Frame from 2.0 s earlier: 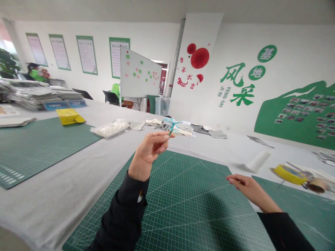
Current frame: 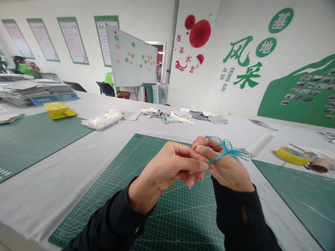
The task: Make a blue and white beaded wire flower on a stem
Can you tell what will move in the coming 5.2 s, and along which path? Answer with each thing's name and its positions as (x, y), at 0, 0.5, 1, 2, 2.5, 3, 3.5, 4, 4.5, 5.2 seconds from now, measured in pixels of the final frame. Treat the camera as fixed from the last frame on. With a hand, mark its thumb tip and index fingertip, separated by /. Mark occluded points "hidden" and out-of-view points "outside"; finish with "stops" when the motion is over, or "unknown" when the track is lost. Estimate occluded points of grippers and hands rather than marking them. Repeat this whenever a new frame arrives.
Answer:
blue and white beaded wire flower on a green stem: (224, 153) (217, 147) (198, 130) (197, 147) (209, 180) (212, 186) (218, 194) (222, 166) (202, 162) (193, 181)
left hand: (214, 166)/(207, 170) (204, 160)/(200, 162) (191, 144)/(189, 144) (182, 151)/(186, 155) (187, 173)/(193, 179) (190, 178)/(197, 186) (191, 181)/(202, 191) (202, 163)/(204, 166) (189, 165)/(192, 166) (184, 183)/(186, 183)
right hand: (196, 147)/(196, 152) (201, 144)/(203, 148) (199, 142)/(197, 141) (228, 165)/(218, 158) (223, 158)/(221, 161) (213, 158)/(206, 155) (208, 150)/(205, 148) (209, 143)/(208, 146) (196, 154)/(194, 156) (200, 163)/(196, 157)

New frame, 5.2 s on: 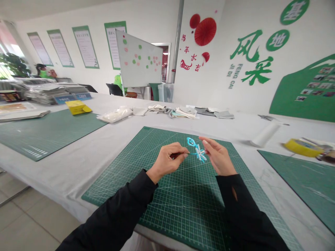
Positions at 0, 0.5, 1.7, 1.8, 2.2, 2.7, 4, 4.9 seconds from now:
blue and white beaded wire flower on a green stem: (197, 153) (201, 162) (196, 161) (195, 160) (195, 158) (187, 146) (168, 131) (180, 138)
left hand: (189, 155)/(191, 156) (193, 165)/(194, 165) (190, 166)/(190, 164) (190, 165)/(189, 164) (189, 165)/(189, 162) (184, 153)/(183, 153) (168, 138)/(168, 138) (180, 146)/(179, 146)
right hand: (203, 142)/(200, 140) (200, 148)/(195, 150) (199, 151)/(198, 147) (198, 151)/(198, 147) (198, 148)/(198, 143) (194, 150)/(188, 147) unknown

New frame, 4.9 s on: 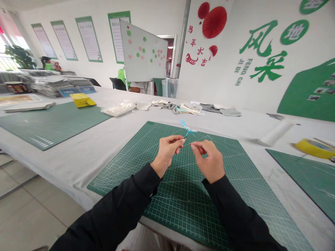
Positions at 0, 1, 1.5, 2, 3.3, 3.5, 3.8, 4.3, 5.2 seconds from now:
blue and white beaded wire flower on a green stem: (187, 132) (197, 148) (205, 163) (209, 173) (201, 147) (192, 136) (187, 131) (178, 123) (184, 129)
left hand: (187, 140)/(186, 140) (190, 153)/(188, 153) (194, 167)/(193, 167) (197, 175)/(195, 175) (192, 154)/(189, 154) (187, 145)/(183, 146) (184, 140)/(181, 141) (179, 133)/(177, 134) (183, 138)/(181, 139)
right hand: (194, 146)/(191, 147) (197, 136)/(195, 138) (195, 137)/(196, 138) (189, 143)/(191, 145) (192, 137)/(196, 141) (195, 136)/(197, 139) (202, 133)/(205, 137) (202, 134)/(208, 139) (200, 140)/(202, 143)

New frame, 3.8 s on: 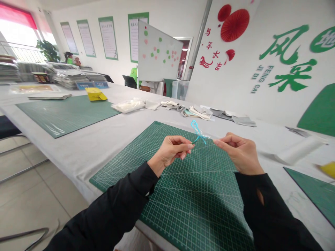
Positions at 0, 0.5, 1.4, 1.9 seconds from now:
blue and white beaded wire flower on a green stem: (198, 137) (189, 127) (194, 134) (211, 168)
left hand: (194, 146)/(190, 146) (188, 138)/(186, 138) (192, 143)/(190, 144) (200, 170)/(199, 170)
right hand: (213, 140)/(217, 145) (214, 142)/(220, 149) (214, 149)/(215, 152) (212, 151)/(214, 158)

